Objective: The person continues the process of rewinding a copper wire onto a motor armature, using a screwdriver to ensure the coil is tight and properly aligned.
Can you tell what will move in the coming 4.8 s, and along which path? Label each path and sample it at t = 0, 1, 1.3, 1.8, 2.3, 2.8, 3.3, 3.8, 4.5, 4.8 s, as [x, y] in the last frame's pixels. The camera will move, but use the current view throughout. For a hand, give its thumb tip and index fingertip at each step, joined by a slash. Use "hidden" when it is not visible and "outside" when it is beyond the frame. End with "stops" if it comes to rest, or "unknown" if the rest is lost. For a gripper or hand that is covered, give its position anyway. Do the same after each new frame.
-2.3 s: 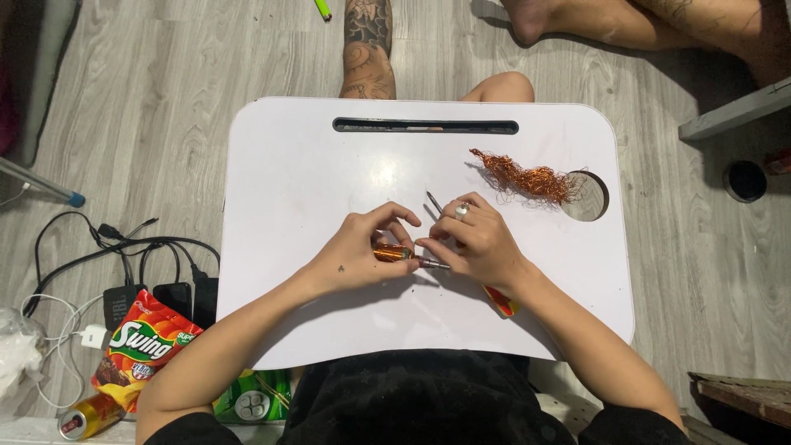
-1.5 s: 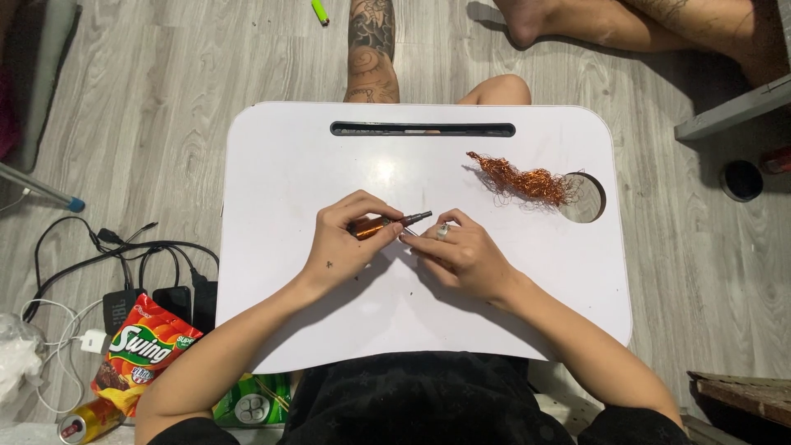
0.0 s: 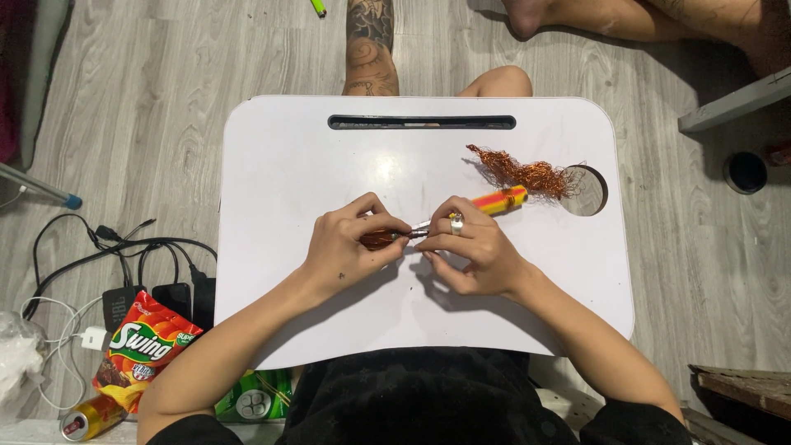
copper-wound motor armature: [386, 237] [382, 238] [385, 251] [392, 265] [399, 251] [395, 229] [382, 208] [397, 227] [395, 273] [399, 274]
yellow and red screwdriver: [480, 210] [479, 219] [481, 216] [487, 210] [496, 206] [502, 210] [493, 210] [498, 202] [506, 237] [488, 220]
left hand: [406, 241]/[406, 234] [406, 246]/[410, 231] [415, 267]/[418, 251] [411, 287]/[414, 247] [414, 269]/[416, 243] [409, 235]/[414, 224] [406, 210]/[410, 198] [415, 241]/[416, 222] [407, 298]/[410, 262] [410, 295]/[411, 274]
right hand: [425, 251]/[423, 255] [410, 262]/[399, 260] [415, 260]/[418, 263] [409, 258]/[423, 256] [413, 253]/[434, 254] [420, 254]/[421, 252] [424, 236]/[414, 230] [419, 230]/[423, 228] [408, 267]/[439, 262] [414, 264]/[439, 267]

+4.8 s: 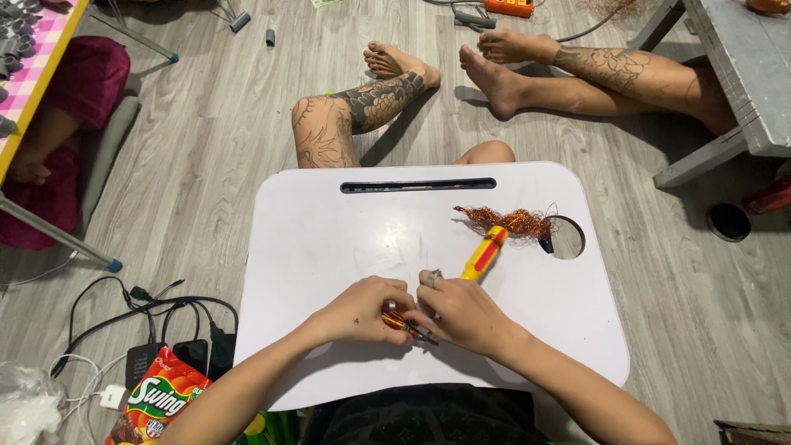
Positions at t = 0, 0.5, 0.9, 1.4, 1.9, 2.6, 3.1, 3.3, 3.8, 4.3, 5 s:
copper-wound motor armature: [397, 321] [390, 285] [386, 275] [385, 275] [386, 279] [387, 279] stops
yellow and red screwdriver: [473, 271] [478, 278] [472, 284] [471, 282] [473, 283] [474, 283] [474, 282] [476, 282] [475, 284] [487, 302] [489, 302]
left hand: [407, 340]/[408, 322] [407, 293]/[408, 284] [404, 282]/[401, 270] [403, 283]/[401, 271] [403, 284]/[400, 272] [404, 286]/[401, 272] [403, 287]/[401, 272] [404, 285]/[402, 272] [403, 286]/[401, 272] [402, 285]/[398, 274] [402, 279]/[399, 272]
right hand: [411, 313]/[433, 314] [410, 309]/[425, 306] [408, 308]/[410, 307] [409, 303]/[409, 301] [414, 303]/[409, 301] [411, 304]/[409, 302] [411, 304]/[409, 302] [411, 305]/[410, 302] [412, 305]/[410, 301] [411, 303]/[413, 301] [411, 305]/[420, 303]

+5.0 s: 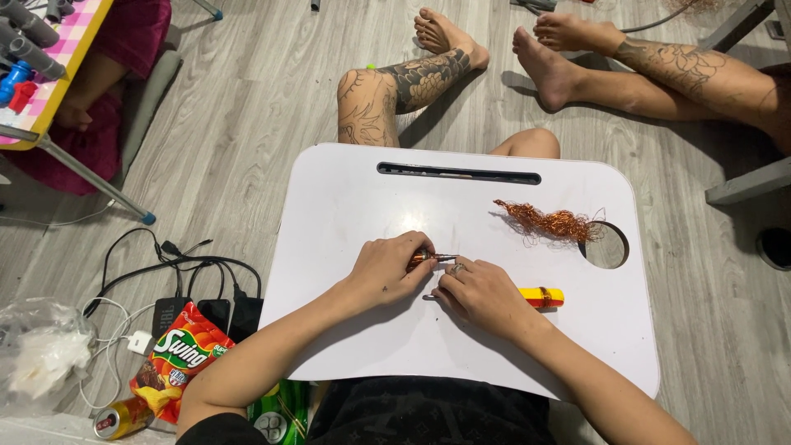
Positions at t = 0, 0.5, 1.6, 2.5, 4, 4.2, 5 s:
copper-wound motor armature: [423, 258] [413, 252] [411, 254] [407, 249] [403, 252] [405, 254] [419, 302]
yellow and red screwdriver: [519, 297] [518, 297] [509, 282] [503, 281] [514, 300] [512, 298] [526, 298]
left hand: [432, 262]/[429, 254] [427, 255]/[428, 249] [432, 259]/[431, 245] [430, 256]/[427, 240] [428, 255]/[423, 242] [428, 256]/[426, 245] [437, 321]/[441, 293]
right hand: [437, 289]/[447, 289] [440, 284]/[447, 284] [443, 273]/[444, 274] [449, 290]/[440, 263] [434, 290]/[427, 270] [438, 286]/[426, 286] [441, 287]/[453, 290]

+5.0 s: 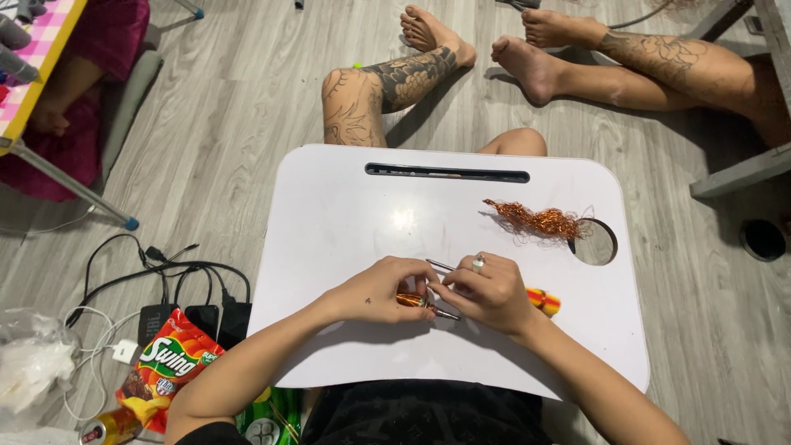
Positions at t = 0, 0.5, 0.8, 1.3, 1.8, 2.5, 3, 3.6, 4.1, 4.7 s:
copper-wound motor armature: [413, 300] [406, 259] [407, 249] [411, 300] [408, 286] [409, 268] [411, 288] [400, 250] [410, 288] [411, 286]
yellow and red screwdriver: [519, 293] [506, 255] [508, 260] [510, 254] [499, 248] [503, 249] [500, 250] [501, 256] [505, 251] [505, 248]
left hand: [431, 318]/[435, 290] [428, 267]/[423, 256] [420, 250]/[420, 238] [429, 323]/[437, 273] [429, 306]/[427, 287] [429, 284]/[438, 251] [426, 309]/[434, 283] [417, 256]/[424, 252] [431, 304]/[428, 283] [422, 302]/[426, 281]
right hand: [434, 285]/[446, 287] [438, 283]/[450, 287] [438, 281]/[434, 284] [433, 278]/[456, 284] [437, 277]/[469, 288] [445, 272]/[443, 272] [437, 274]/[461, 284] [440, 281]/[430, 282] [445, 263]/[440, 267] [438, 276]/[472, 292]

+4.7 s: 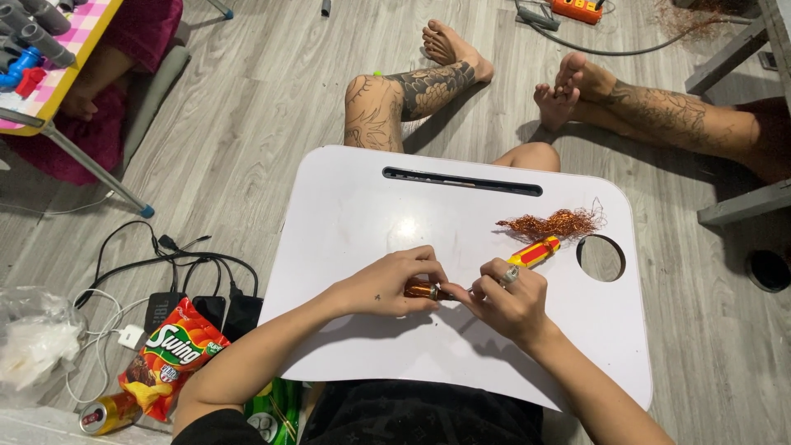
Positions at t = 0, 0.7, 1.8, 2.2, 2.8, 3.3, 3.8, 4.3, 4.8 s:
copper-wound motor armature: [425, 290] [407, 281] [417, 304] [418, 300] [417, 301] [407, 270] [412, 263] [408, 251] [388, 226]
yellow and red screwdriver: [520, 260] [522, 262] [504, 265] [507, 267] [508, 272] [506, 275] [495, 276] [517, 282] [520, 291]
tangled copper wire bundle: [551, 224] [551, 224] [551, 224] [551, 224] [551, 224] [551, 224] [551, 224] [552, 244] [571, 280]
left hand: [435, 308]/[440, 287] [424, 303]/[424, 295] [431, 326]/[432, 285] [426, 321]/[441, 294] [422, 321]/[430, 305] [421, 282]/[426, 283] [429, 272]/[432, 274] [427, 257]/[429, 261] [408, 222]/[411, 224]
right hand: [452, 283]/[486, 301] [461, 283]/[468, 294] [450, 282]/[463, 285] [439, 291]/[477, 303] [435, 309]/[464, 299] [441, 304]/[447, 309] [433, 300]/[429, 300] [455, 279]/[446, 279] [467, 266]/[463, 259]

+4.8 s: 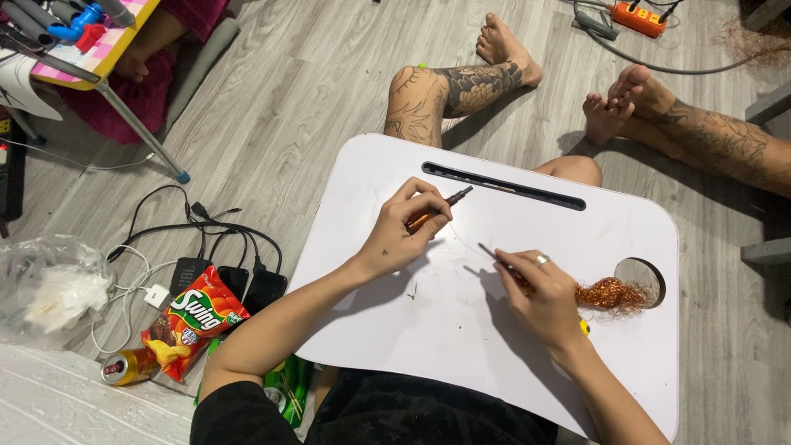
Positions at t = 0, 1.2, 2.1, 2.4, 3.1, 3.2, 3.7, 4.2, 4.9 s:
copper-wound motor armature: [425, 216] [385, 176] [375, 170] [374, 169] [350, 163] [348, 162] [342, 161] [334, 156] [387, 184]
yellow and red screwdriver: [551, 299] [584, 299] [573, 290] [585, 311] [574, 292] [578, 289] [601, 287] [602, 314] [583, 351]
tangled copper wire bundle: [606, 294] [633, 288] [628, 297] [626, 296] [630, 296] [637, 304] [577, 315] [619, 288] [631, 349]
left hand: [446, 215]/[449, 217] [400, 164]/[403, 170] [388, 156]/[391, 166] [386, 155]/[389, 164] [361, 146]/[366, 153] [359, 145]/[364, 152] [352, 145]/[357, 150] [339, 142]/[345, 144] [402, 170]/[404, 177]
right hand: [498, 267]/[495, 259] [524, 261]/[520, 258] [530, 261]/[529, 258] [522, 269]/[517, 262] [527, 264]/[526, 257] [539, 261]/[538, 255] [563, 252]/[564, 244] [516, 299]/[508, 288] [505, 290]/[502, 284]

